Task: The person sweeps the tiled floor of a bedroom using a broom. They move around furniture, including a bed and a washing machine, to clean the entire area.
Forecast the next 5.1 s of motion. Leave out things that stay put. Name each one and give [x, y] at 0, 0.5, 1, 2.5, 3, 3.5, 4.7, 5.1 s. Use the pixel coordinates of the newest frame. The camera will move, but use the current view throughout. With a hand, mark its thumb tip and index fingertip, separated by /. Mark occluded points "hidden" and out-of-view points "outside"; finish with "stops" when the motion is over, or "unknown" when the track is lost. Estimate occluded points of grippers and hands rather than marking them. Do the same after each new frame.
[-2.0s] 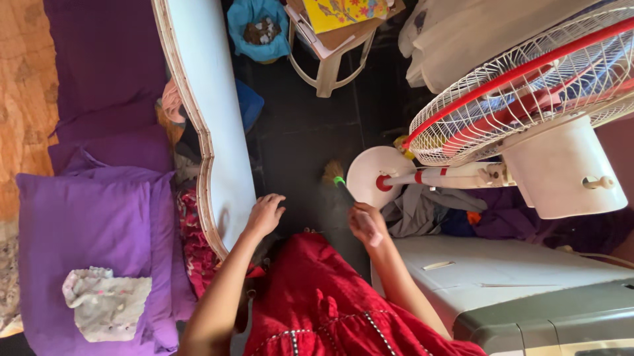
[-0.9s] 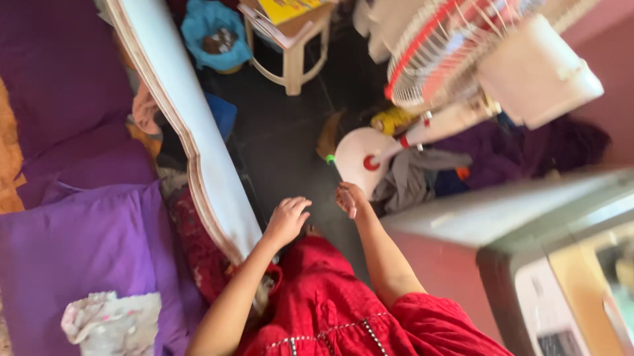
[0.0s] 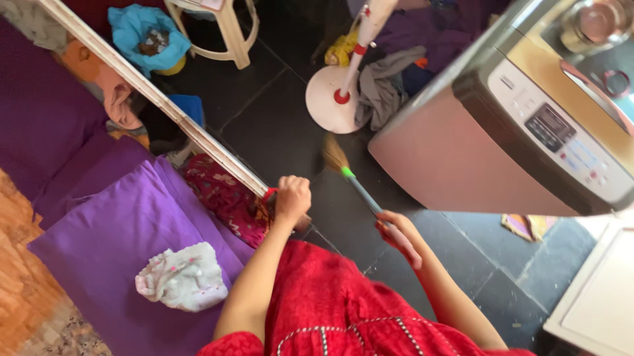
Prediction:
grass broom with green collar and grey-pink handle: [348, 173] [279, 87] [350, 176] [471, 314] [359, 312] outside outside outside
left hand: [307, 188]/[306, 188] [299, 179]/[298, 179] [309, 180]/[307, 172] [354, 314]/[353, 307] [334, 339]/[330, 329] outside outside outside
right hand: [383, 219]/[379, 223] [290, 96]/[287, 104] [369, 203]/[366, 209] [462, 337]/[458, 342] [390, 336]/[388, 344] outside outside outside

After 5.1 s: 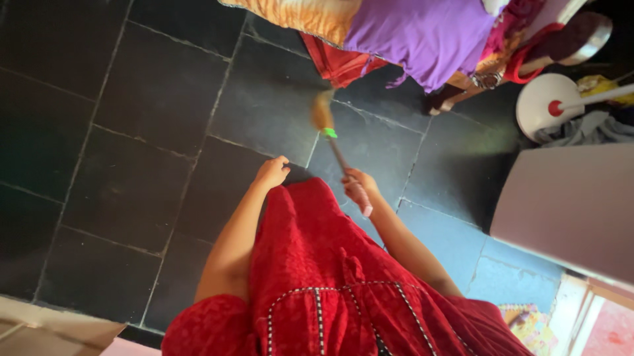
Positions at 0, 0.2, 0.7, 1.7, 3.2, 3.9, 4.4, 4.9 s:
grass broom with green collar and grey-pink handle: [329, 133] [305, 145] [389, 186] [333, 232] [352, 203] [459, 209] [467, 245] [481, 154]
left hand: [287, 169]/[284, 162] [288, 176]/[285, 169] [258, 186]/[255, 178] [208, 251]/[206, 244] [304, 224]/[302, 217] [372, 213]/[370, 207] [397, 193]/[394, 191] [426, 138]/[425, 133]
right hand: [348, 168]/[346, 174] [333, 175]/[330, 182] [375, 196]/[372, 199] [318, 247]/[319, 242] [366, 239]/[358, 242] [438, 247]/[428, 251] [462, 265]/[456, 267] [451, 187]/[448, 184]

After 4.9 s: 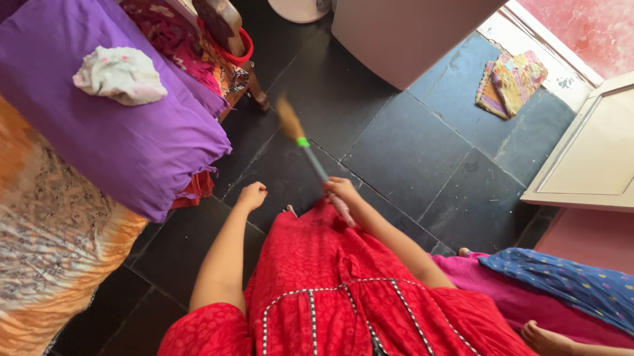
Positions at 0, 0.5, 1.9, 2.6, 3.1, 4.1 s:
grass broom with green collar and grey-pink handle: [302, 142] [350, 140] outside [326, 26] [357, 59] [359, 106]
left hand: [269, 189]/[266, 185] [244, 165]/[241, 158] outside outside outside [245, 78]/[249, 71]
right hand: [325, 184]/[322, 182] [349, 162]/[346, 168] outside [353, 54]/[350, 61] [353, 98]/[350, 101] [346, 151]/[345, 152]

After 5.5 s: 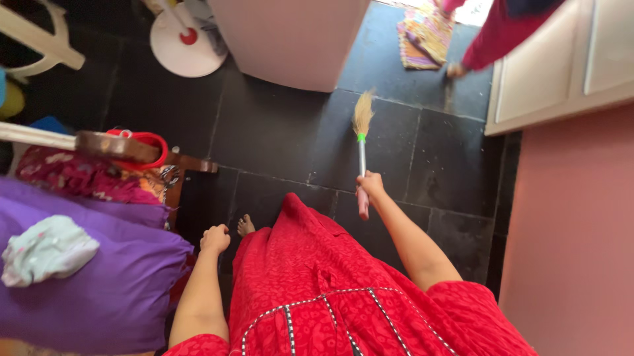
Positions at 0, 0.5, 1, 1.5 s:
grass broom with green collar and grey-pink handle: [362, 137] [360, 206] [359, 184] [406, 150]
left hand: [227, 233]/[228, 226] [277, 197]/[279, 192] [264, 179]/[268, 177] [273, 109]/[276, 110]
right hand: [356, 178]/[356, 178] [378, 245]/[377, 240] [371, 231]/[371, 224] [374, 204]/[382, 203]

